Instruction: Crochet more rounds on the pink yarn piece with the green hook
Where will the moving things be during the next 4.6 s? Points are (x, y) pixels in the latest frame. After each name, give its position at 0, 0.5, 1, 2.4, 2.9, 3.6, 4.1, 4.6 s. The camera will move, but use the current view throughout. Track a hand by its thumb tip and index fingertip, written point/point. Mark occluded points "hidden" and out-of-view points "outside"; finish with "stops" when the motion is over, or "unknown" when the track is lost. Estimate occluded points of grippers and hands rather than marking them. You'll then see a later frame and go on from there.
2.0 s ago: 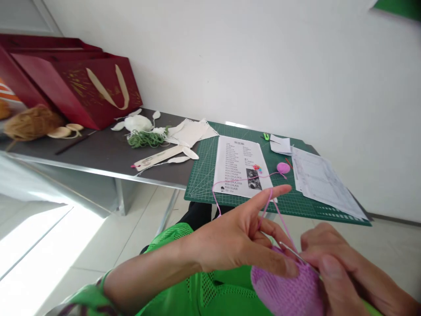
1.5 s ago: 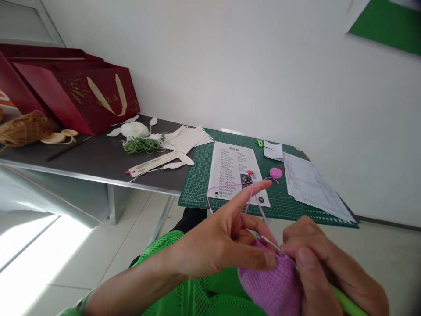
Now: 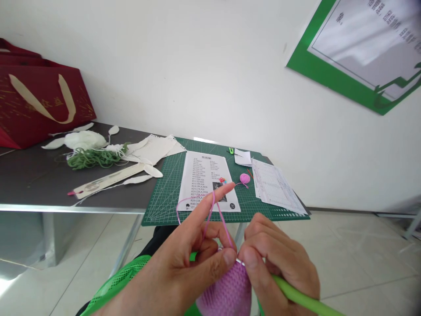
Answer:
pink crochet piece: (226, 291) (228, 298) (215, 289) (193, 239) (187, 244) (211, 275) (222, 277) (225, 276)
green-handled crochet hook: (284, 286) (296, 297) (271, 294) (243, 235) (245, 244) (255, 276) (267, 290) (271, 284)
left hand: (235, 248)/(223, 188) (240, 246)/(229, 188) (233, 233)/(226, 185) (203, 200)/(196, 171) (198, 200)/(184, 165) (219, 217)/(195, 173) (234, 254)/(212, 186) (234, 262)/(213, 184)
right hand: (243, 246)/(254, 278) (250, 250)/(261, 283) (224, 293)/(238, 268) unknown

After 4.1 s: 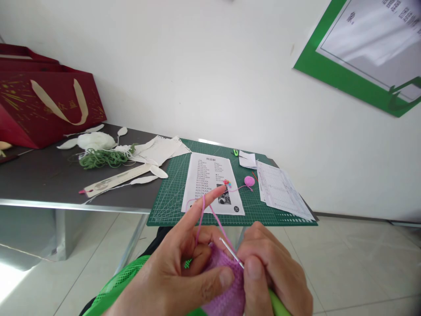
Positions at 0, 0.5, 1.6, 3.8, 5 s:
pink crochet piece: (226, 283) (229, 283) (231, 288) (217, 264) (229, 293)
green-handled crochet hook: (273, 300) (277, 294) (290, 307) (259, 315) (270, 303)
left hand: (240, 260)/(217, 189) (239, 268)/(218, 187) (239, 277)/(225, 191) (231, 249)/(218, 187) (243, 266)/(223, 199)
right hand: (251, 249)/(238, 276) (247, 254)/(238, 269) (256, 260)/(250, 293) (243, 265)/(238, 280) (270, 297)/(246, 284)

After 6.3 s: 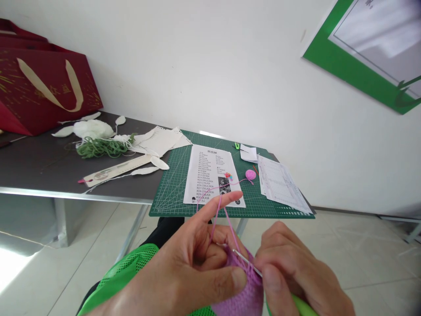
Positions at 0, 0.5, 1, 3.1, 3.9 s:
pink crochet piece: (243, 288) (238, 269) (243, 268) (248, 292) (243, 288)
green-handled crochet hook: (296, 301) (285, 296) (290, 281) hidden (268, 290)
left hand: (257, 270)/(239, 194) (259, 252)/(227, 183) (265, 252)/(224, 182) (264, 285)/(251, 210) (271, 272)/(227, 187)
right hand: (265, 255)/(260, 282) (259, 238)/(258, 276) (270, 243)/(261, 268) unknown

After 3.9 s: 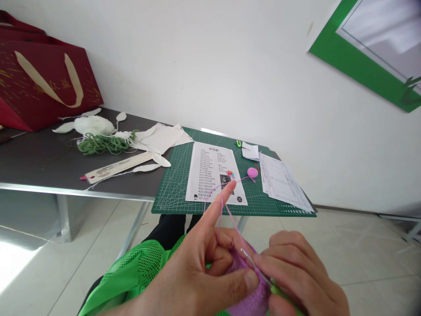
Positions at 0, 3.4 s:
pink crochet piece: (250, 288) (240, 269)
green-handled crochet hook: (278, 291) (289, 313)
left hand: (280, 273)/(231, 184) (253, 257)/(231, 193)
right hand: (268, 288)/(255, 269) (255, 261)/(254, 287)

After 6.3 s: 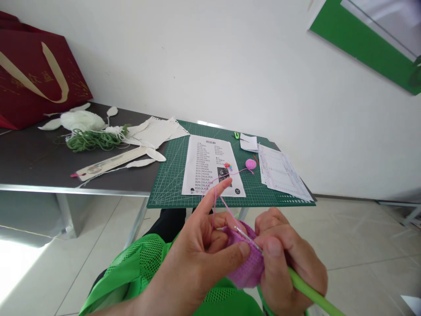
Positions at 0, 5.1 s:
left hand: (257, 250)/(230, 182) (257, 251)/(247, 193)

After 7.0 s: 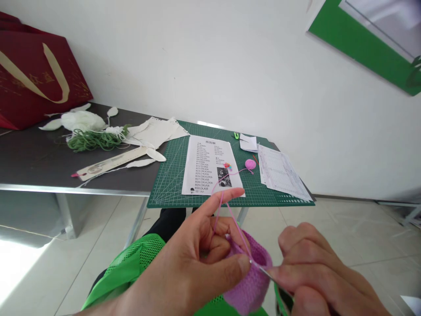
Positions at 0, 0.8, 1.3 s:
pink crochet piece: (249, 279) (245, 273) (244, 249)
left hand: (261, 253)/(242, 193) (263, 248)/(241, 185) (264, 244)/(223, 178)

